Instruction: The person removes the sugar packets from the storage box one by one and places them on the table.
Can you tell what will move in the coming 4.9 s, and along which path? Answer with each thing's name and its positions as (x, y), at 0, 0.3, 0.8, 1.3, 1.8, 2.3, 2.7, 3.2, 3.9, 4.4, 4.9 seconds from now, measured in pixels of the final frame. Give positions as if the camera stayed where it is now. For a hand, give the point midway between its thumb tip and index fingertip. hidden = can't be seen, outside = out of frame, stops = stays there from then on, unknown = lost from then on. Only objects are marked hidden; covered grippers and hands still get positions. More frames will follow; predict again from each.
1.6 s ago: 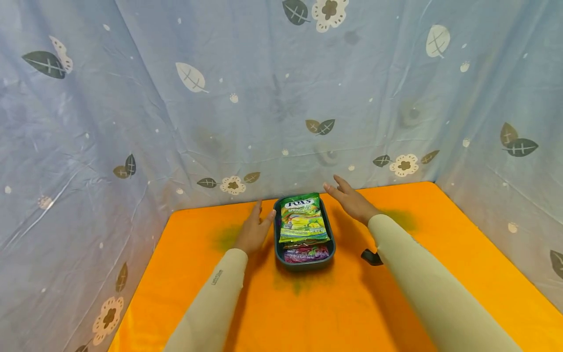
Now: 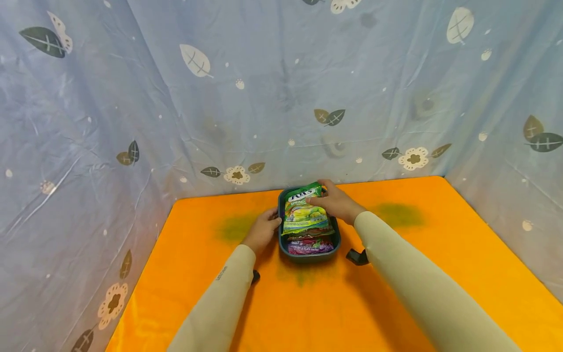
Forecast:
green Fox's candy packet: (306, 211) (306, 211) (304, 210) (306, 210) (309, 205) (316, 197) (325, 191) (347, 190) (363, 193) (364, 201) (363, 205)
right hand: (314, 189) (317, 192) (311, 199) (310, 200) (314, 196) (322, 190) (331, 184) (355, 183) (371, 186) (372, 194) (371, 199)

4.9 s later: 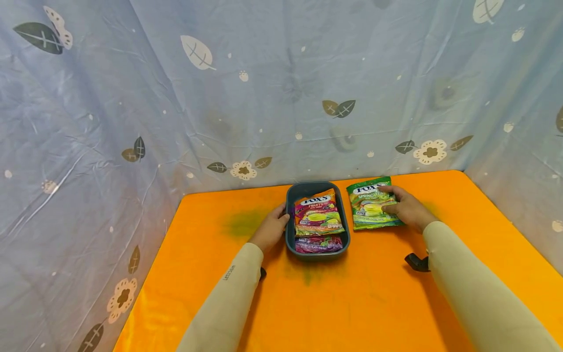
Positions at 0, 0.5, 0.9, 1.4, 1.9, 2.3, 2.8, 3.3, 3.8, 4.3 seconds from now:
right hand: (383, 197) (385, 198) (397, 196) (402, 186) (389, 178) (372, 175) (349, 176) (336, 182) (322, 187) (320, 191)

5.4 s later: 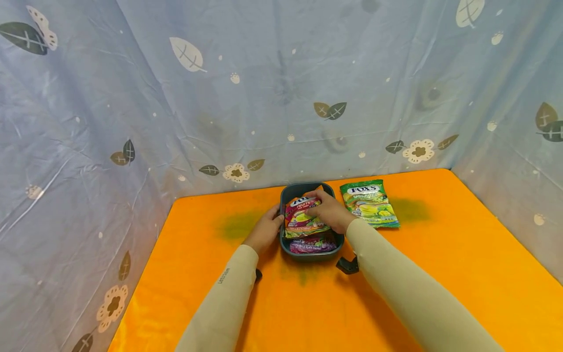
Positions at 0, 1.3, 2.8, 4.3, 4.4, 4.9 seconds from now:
orange and red Fox's Fruits candy packet: (307, 215) (312, 202) (363, 191) (417, 197) (418, 198) (419, 204)
right hand: (307, 202) (315, 193) (370, 181) (428, 185) (429, 186) (428, 192)

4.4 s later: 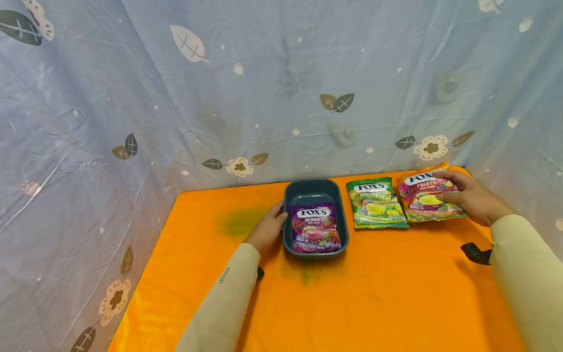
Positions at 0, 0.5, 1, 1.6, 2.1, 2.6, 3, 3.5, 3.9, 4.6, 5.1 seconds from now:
orange and red Fox's Fruits candy packet: (430, 195) (431, 201) (434, 204) stops
right hand: (440, 181) (438, 187) (445, 190) (462, 183) (434, 167) (390, 169) (369, 173) (340, 182) (319, 193) (311, 205) (315, 203)

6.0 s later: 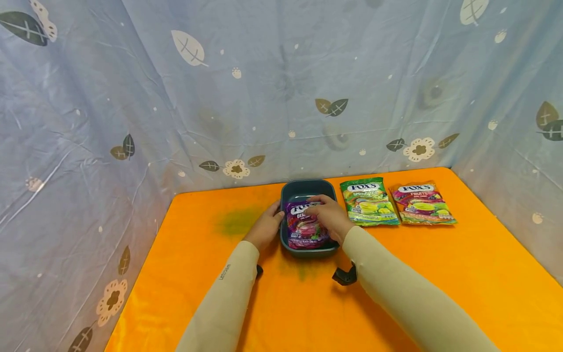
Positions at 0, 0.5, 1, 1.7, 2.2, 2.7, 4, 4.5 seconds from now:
purple Fox's Berries candy packet: (309, 223) (309, 222) (309, 220) (310, 210) (325, 201) (347, 204) (382, 248) (381, 259)
right hand: (309, 205) (305, 213) (306, 211) (311, 199) (328, 188) (350, 190) (384, 235) (384, 244)

